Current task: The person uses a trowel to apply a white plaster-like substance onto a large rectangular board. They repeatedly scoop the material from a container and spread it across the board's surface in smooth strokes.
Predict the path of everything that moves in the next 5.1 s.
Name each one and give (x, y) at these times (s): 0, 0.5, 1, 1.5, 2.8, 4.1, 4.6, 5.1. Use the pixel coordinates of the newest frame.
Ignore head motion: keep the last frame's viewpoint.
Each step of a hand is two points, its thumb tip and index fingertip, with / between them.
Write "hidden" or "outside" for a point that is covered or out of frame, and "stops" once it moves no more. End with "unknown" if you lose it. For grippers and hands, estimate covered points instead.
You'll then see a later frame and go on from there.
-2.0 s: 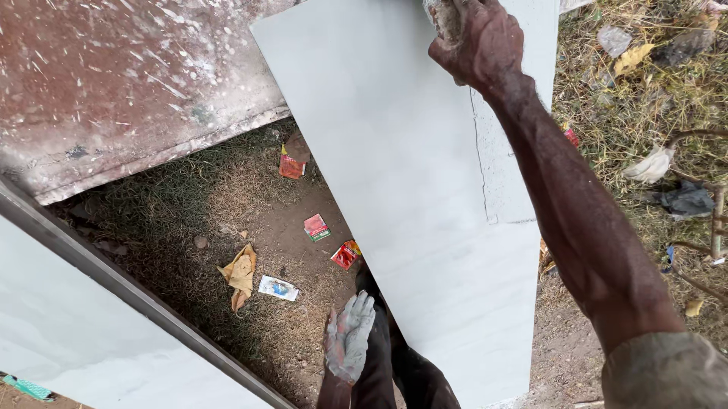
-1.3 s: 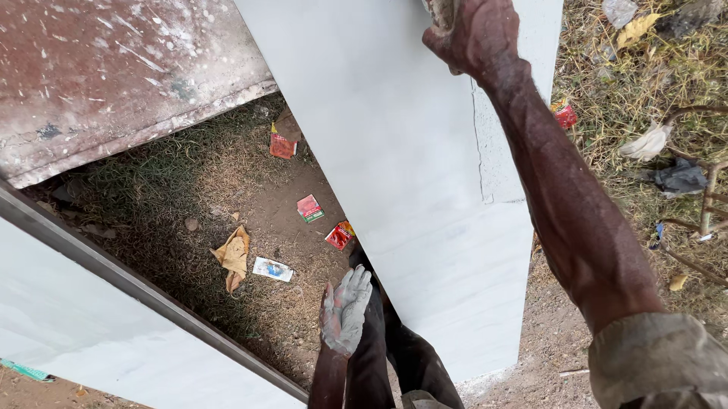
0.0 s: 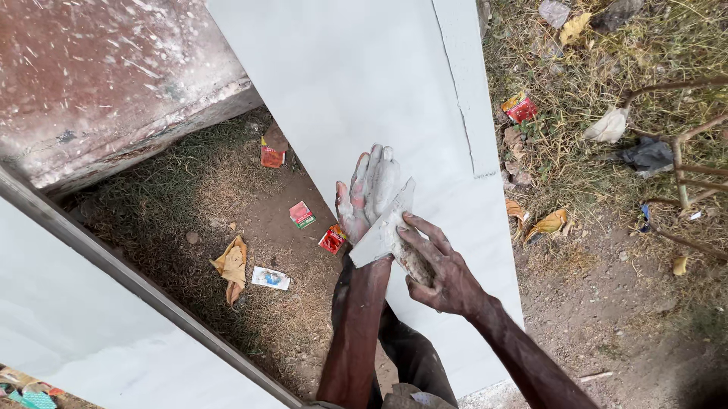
plaster-coated putty knife: (395, 236) outside outside (437, 40) (402, 254) hidden (486, 239) (450, 268)
left hand: (336, 186)/(371, 157) (307, 216)/(342, 204) (305, 257)/(335, 245) (318, 248)/(349, 238) (341, 211)/(374, 183) (308, 251)/(340, 240) (354, 265)/(378, 256) (349, 243)/(393, 223)
right hand: (417, 279)/(404, 231) (438, 23)/outside outside (447, 84)/(454, 34) (425, 298)/(412, 247) unknown

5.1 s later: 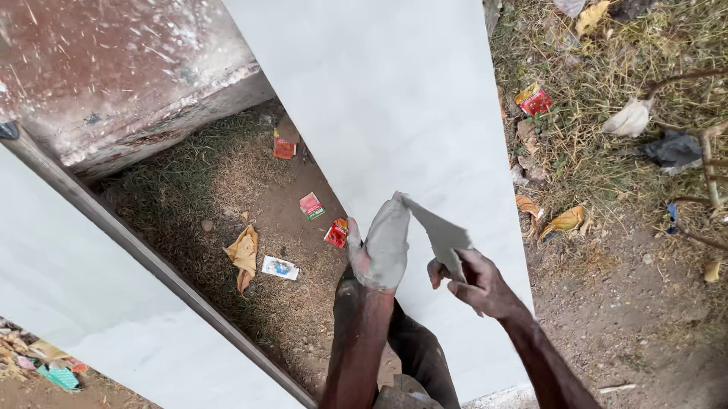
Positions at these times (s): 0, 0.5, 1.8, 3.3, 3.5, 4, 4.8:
plaster-coated putty knife: (445, 239) (314, 77) hidden outside outside outside (458, 408)
left hand: (345, 217)/(390, 197) (223, 212)/(257, 178) (253, 236)/(288, 221) outside outside outside (368, 394)/(397, 367)
right hand: (442, 288)/(428, 245) (347, 123)/(317, 72) unknown

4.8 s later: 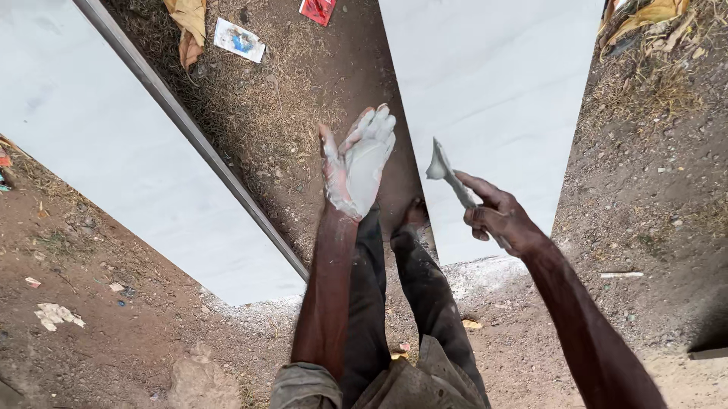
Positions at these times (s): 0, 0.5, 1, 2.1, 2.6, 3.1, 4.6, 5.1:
plaster-coated putty knife: (454, 184) hidden hidden (428, 164) (418, 6) hidden (440, 225) (454, 180)
left hand: (318, 131)/(372, 113) (336, 218)/(360, 210) (344, 214)/(369, 207) (340, 116)/(386, 102) (316, 135)/(345, 124) (335, 203)/(356, 190) (385, 183)/(404, 186) (383, 199)/(400, 193)

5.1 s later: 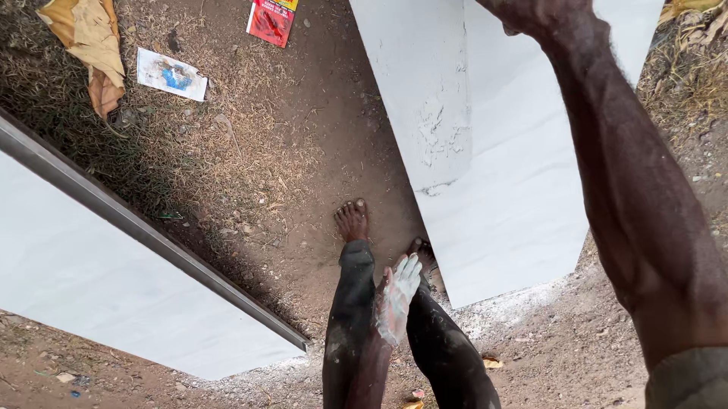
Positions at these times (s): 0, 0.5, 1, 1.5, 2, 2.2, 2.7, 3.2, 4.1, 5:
plaster-coated putty knife: (489, 251) (490, 191) (491, 147) (460, 253) (458, 278) (456, 266) (448, 67) (447, 136) (446, 203) (460, 242)
left hand: (385, 268)/(405, 251) (394, 260)/(414, 244) (397, 273)/(412, 252) (392, 239)/(413, 228) (338, 247)/(385, 213) (392, 246)/(433, 220) (387, 224)/(403, 202) (369, 220)/(386, 201) (359, 239)/(372, 221) (355, 228)/(396, 203)

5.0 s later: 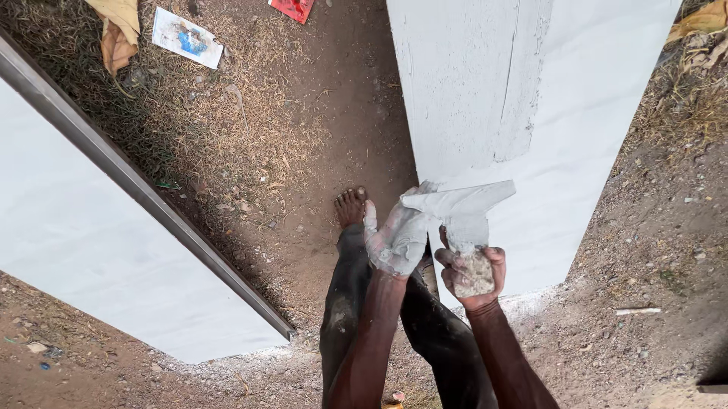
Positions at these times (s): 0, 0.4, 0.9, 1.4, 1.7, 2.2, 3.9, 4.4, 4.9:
plaster-coated putty knife: (465, 224) (511, 78) (484, 75) (463, 73) (453, 72) (466, 218) hidden hidden hidden
left hand: (361, 204)/(404, 183) (350, 192)/(388, 167) (353, 188)/(389, 172) (354, 191)/(389, 179) (337, 198)/(374, 183) (358, 214)/(375, 198) (370, 226)/(402, 218) (374, 216)/(403, 210) (367, 214)/(400, 207)
right hand: (492, 252)/(460, 224) (512, 117)/(516, 74) outside unknown

